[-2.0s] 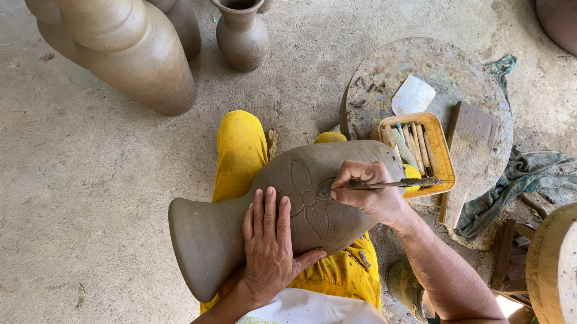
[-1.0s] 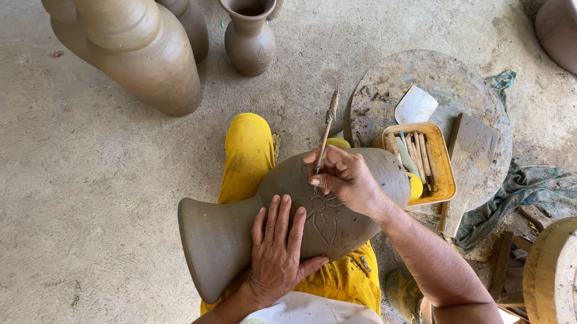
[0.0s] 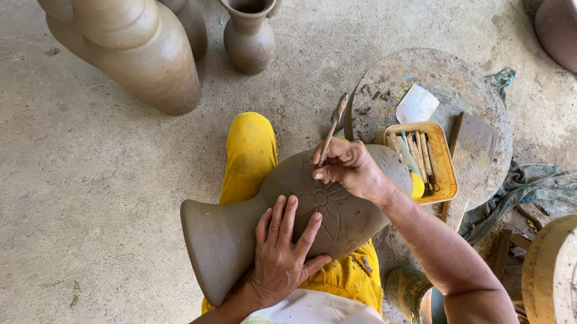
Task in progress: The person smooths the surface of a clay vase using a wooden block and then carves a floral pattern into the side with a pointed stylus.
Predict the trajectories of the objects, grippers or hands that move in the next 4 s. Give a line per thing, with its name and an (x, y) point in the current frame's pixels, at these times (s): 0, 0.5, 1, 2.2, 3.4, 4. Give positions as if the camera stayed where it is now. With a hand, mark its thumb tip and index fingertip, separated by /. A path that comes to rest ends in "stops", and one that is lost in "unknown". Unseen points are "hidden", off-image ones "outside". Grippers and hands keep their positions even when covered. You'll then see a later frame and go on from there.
pointed wooden stylus: (330, 138) (324, 134) (292, 160) (294, 125) (405, 121) (386, 163)
left hand: (329, 259)/(317, 214) (321, 265)/(315, 223) (204, 269)/(177, 259) (220, 252)/(209, 240) (227, 247)/(174, 233) (366, 292)/(373, 281)
right hand: (314, 173)/(315, 163) (314, 174)/(306, 155) (304, 196)/(292, 188) (293, 177)/(288, 169) (351, 131)/(353, 126) (370, 154)/(364, 150)

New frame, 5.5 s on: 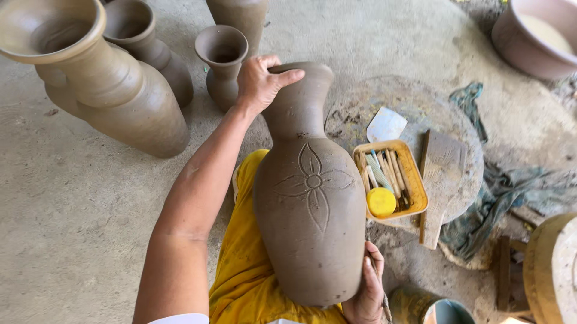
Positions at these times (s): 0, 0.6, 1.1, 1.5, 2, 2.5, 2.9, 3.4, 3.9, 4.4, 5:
clay vase with carved flower: (307, 189) (310, 185) (303, 184) (302, 186) (311, 182) (295, 192) (290, 182) stops
pointed wooden stylus: (380, 288) (383, 204) (374, 208) (376, 223) (376, 207) (368, 215) (390, 266) (358, 271) (361, 272) (366, 269) (361, 272)
left hand: (306, 71)/(272, 80) (253, 183)/(251, 156) (279, 195)/(253, 160) (384, 203)/(358, 165) (268, 198)/(255, 164) (267, 231)/(239, 180) (285, 231)/(256, 178) (278, 233)/(253, 182) (275, 231)/(251, 183) (232, 206)/(233, 189) (273, 237)/(262, 215)
right hand: (369, 260)/(368, 243) (374, 177)/(356, 172) (354, 188)/(344, 180) (363, 192)/(354, 186) (357, 183)/(348, 176) (352, 186)/(337, 174) (367, 223)/(353, 211) (328, 245)/(337, 241) (331, 239)/(338, 237) stops

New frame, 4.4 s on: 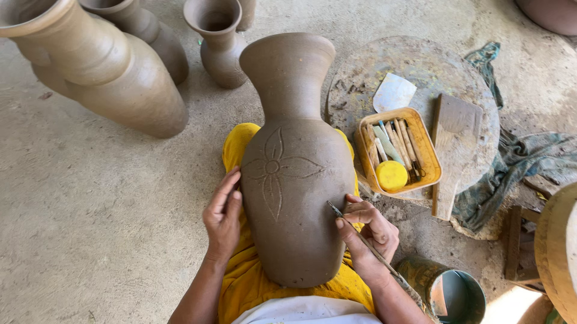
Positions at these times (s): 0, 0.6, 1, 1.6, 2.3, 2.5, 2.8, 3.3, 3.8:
pointed wooden stylus: (377, 255) (371, 259) (369, 257) (366, 264) (366, 267) stops
left hand: (237, 192)/(238, 175) (280, 224)/(267, 201) (316, 236)/(295, 196) (314, 238)/(285, 192) (315, 240)/(261, 183) stops

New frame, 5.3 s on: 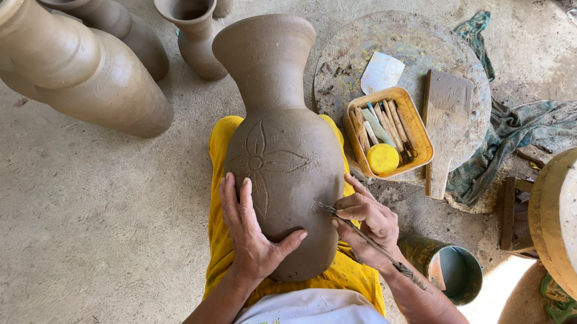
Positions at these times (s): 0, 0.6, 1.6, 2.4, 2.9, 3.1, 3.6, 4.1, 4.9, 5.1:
pointed wooden stylus: (373, 244) (377, 239) (367, 260) (390, 253) (380, 245) (379, 242) (382, 237) (383, 242) (376, 250) (367, 258)
right hand: (336, 219)/(343, 217) (333, 212)/(342, 214) (336, 219)/(345, 231) (353, 219)/(352, 214) (325, 221)/(331, 214) (326, 219)/(329, 213) (333, 213)/(337, 211) (332, 215)/(338, 215) (324, 209)/(331, 215) (322, 215)/(329, 215)

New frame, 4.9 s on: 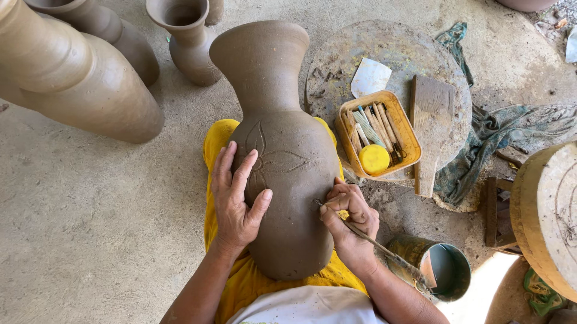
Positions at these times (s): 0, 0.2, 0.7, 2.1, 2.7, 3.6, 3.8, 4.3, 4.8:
pointed wooden stylus: (374, 244) (366, 252) (367, 257) (406, 198) (379, 239) (371, 254) (367, 262) (365, 270) (378, 263)
left hand: (272, 193)/(254, 153) (273, 191)/(254, 153) (274, 193)/(255, 153) (324, 244)/(322, 206) (290, 220)/(285, 196) (293, 220)/(288, 195) (315, 233)/(293, 188) (326, 232)/(298, 179) (313, 236)/(315, 208)
right hand: (323, 206)/(330, 212) (321, 212)/(328, 212) (321, 223)/(326, 222) (372, 187)/(377, 182) (324, 220)/(330, 212) (326, 221)/(334, 222) (325, 220)/(334, 227) (318, 225)/(324, 231) (339, 230)/(347, 233)

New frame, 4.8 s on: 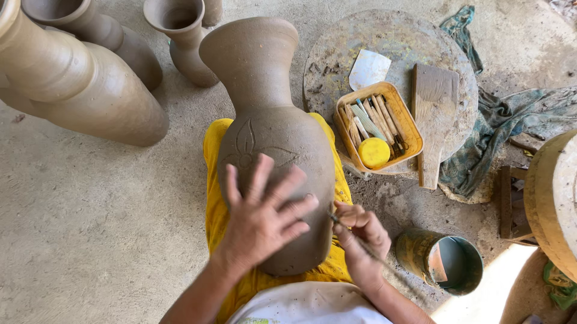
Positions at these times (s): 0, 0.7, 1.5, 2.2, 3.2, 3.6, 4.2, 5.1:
pointed wooden stylus: (375, 257) (349, 259) (341, 266) (352, 279) (353, 261) (359, 274) (405, 264) (336, 152)
left hand: (308, 231)/(309, 202) (274, 192)/(252, 154) (291, 198)/(251, 154) (292, 200)/(252, 153) (290, 202)/(249, 155) (289, 198)/(249, 153) (297, 206)/(260, 155) (253, 150)/(240, 118)
right hand: (336, 224)/(344, 227) (317, 216)/(325, 219) (313, 227)/(317, 230) (322, 246)/(328, 250) (323, 218)/(330, 225) (328, 233)/(336, 239) (345, 235)/(351, 244) (311, 195)/(306, 176)

